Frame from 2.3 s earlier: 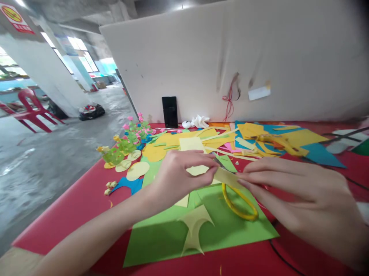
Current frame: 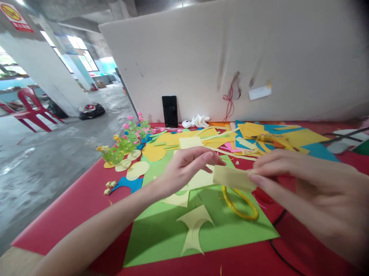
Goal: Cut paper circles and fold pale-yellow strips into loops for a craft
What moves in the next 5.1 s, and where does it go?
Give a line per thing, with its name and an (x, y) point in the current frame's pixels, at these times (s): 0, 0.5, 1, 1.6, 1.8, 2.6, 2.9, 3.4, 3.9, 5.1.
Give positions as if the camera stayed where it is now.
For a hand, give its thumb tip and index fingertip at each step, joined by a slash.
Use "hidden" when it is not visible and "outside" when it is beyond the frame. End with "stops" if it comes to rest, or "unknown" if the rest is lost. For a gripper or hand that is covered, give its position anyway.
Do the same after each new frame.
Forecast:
pale-yellow folded paper piece: (234, 179) (235, 181) (230, 173) (220, 155) (215, 159) (187, 163) (181, 158) (184, 156) (191, 132) (194, 128)
scissors with red and yellow handles: (236, 192) (236, 192) (236, 192) (236, 192) (236, 192) (236, 192) (236, 192) (230, 182) hidden hidden
left hand: (215, 155)/(222, 162) (228, 182)/(223, 198) (224, 173)/(210, 193) (205, 144)/(215, 146) (223, 161)/(223, 176) (199, 161)/(201, 186) (191, 155)/(192, 181) (189, 151)/(199, 160) (190, 127)/(190, 138) (194, 122)/(195, 134)
right hand: (261, 174)/(266, 189) (250, 165)/(248, 164) (251, 163)/(249, 165) (239, 157)/(239, 161) (234, 161)/(234, 161) (234, 184)/(229, 179) (249, 197)/(242, 176) (247, 195)/(236, 172) (272, 169)/(257, 169) (283, 250)/outside

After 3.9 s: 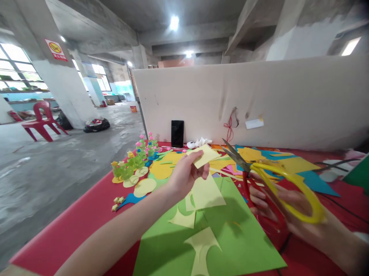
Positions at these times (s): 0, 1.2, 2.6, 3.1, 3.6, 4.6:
pale-yellow folded paper piece: (205, 156) (207, 153) (210, 155) (216, 166) stops
scissors with red and yellow handles: (255, 172) hidden (255, 199) (264, 197) (262, 198) (260, 203)
left hand: (204, 152)/(205, 160) (207, 148)/(207, 157) (219, 156)/(220, 164) (226, 167)/(225, 179) (227, 169)/(223, 182) (225, 169)/(223, 182)
right hand: (270, 189)/(258, 190) (280, 247)/(261, 270) (258, 230)/(233, 226) (259, 222)/(237, 219) (256, 209)/(242, 228) (249, 216)/(242, 238)

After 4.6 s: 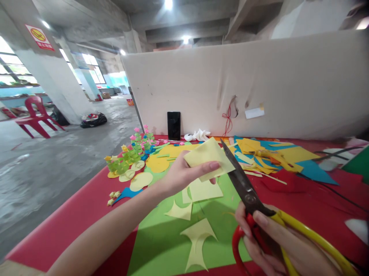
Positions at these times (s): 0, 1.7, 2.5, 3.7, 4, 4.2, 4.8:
pale-yellow folded paper piece: (209, 159) (215, 165) (220, 172) (218, 170) stops
scissors with red and yellow handles: (257, 207) (257, 206) (259, 205) (263, 198) (263, 178) (249, 198) (204, 204)
left hand: (220, 162)/(218, 176) (228, 173)/(223, 180) (234, 181)/(227, 184) (231, 177)/(226, 179) (231, 174)/(226, 177) (230, 173)/(226, 174) (233, 171)/(228, 175)
right hand: (245, 211)/(236, 233) (252, 209)/(237, 233) (255, 206)/(243, 230) (266, 199)/(248, 225) (249, 176)/(244, 192) (232, 193)/(242, 198) (247, 179)/(240, 181)

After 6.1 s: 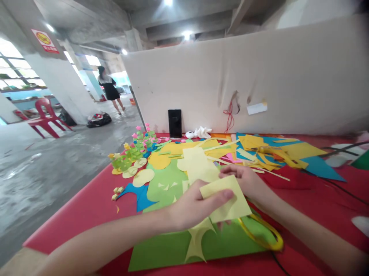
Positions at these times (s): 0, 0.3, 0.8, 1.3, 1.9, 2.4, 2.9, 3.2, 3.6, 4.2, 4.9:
pale-yellow folded paper piece: (226, 199) (197, 243) (184, 259) (184, 258) (185, 258) (186, 259) (186, 259) (184, 259) (182, 215) (216, 185) (233, 185)
deep-yellow paper circle: (160, 159) (160, 159) (160, 159) (156, 163) (152, 167) (152, 166) (154, 163) (155, 161) (200, 219) (235, 196) (237, 190)
left hand: (236, 191)/(232, 213) (206, 233)/(215, 248) (193, 256)/(186, 267) (187, 264)/(175, 266) (188, 265)/(176, 267) (189, 264)/(177, 266) (189, 264)/(177, 268) (190, 259)/(178, 266) (194, 221)/(194, 239) (236, 207)/(231, 211) (227, 188)/(228, 207)
right hand: (218, 171)/(218, 174) (198, 172)/(196, 171) (148, 180)/(148, 176) (136, 174)/(137, 170) (143, 165)/(145, 163) (144, 162)/(146, 161) unknown

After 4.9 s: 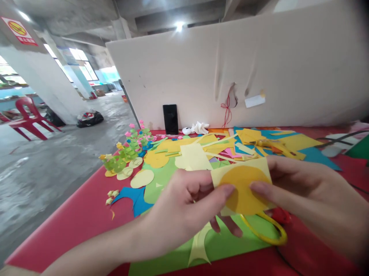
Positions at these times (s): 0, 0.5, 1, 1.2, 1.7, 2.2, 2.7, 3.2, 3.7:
pale-yellow folded paper piece: (242, 186) (243, 188) (243, 189) (243, 189) (244, 190) (249, 231) (241, 208) (224, 176) (221, 172)
deep-yellow paper circle: (244, 189) (244, 190) (243, 190) (243, 190) (244, 191) (249, 231) (241, 207) (224, 176) (221, 172)
left hand: (235, 190)/(238, 212) (234, 187)/(247, 212) (235, 188)/(251, 215) (235, 186)/(252, 213) (235, 187)/(249, 213) (247, 237)/(245, 260) (247, 208)/(251, 235) (229, 178)/(233, 197) (228, 173)/(232, 195)
right hand: (244, 193)/(238, 177) (243, 191)/(236, 174) (243, 192)/(238, 175) (243, 193)/(237, 177) (246, 194)/(241, 181) (242, 223)/(250, 225) (241, 194)/(245, 197) unknown

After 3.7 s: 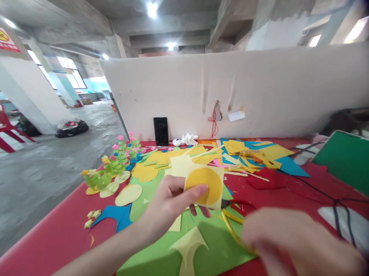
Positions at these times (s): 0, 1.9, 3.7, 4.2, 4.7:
pale-yellow folded paper piece: (204, 186) (205, 201) (217, 205) (215, 207) (213, 207)
scissors with red and yellow handles: (228, 206) hidden (248, 173) (243, 175) (239, 177)
deep-yellow paper circle: (204, 186) (204, 200) (218, 205) (214, 208) (213, 208)
left hand: (210, 187)/(214, 209) (211, 199)/(208, 217) (220, 212)/(216, 229) (218, 204)/(216, 225) (217, 204)/(213, 225)

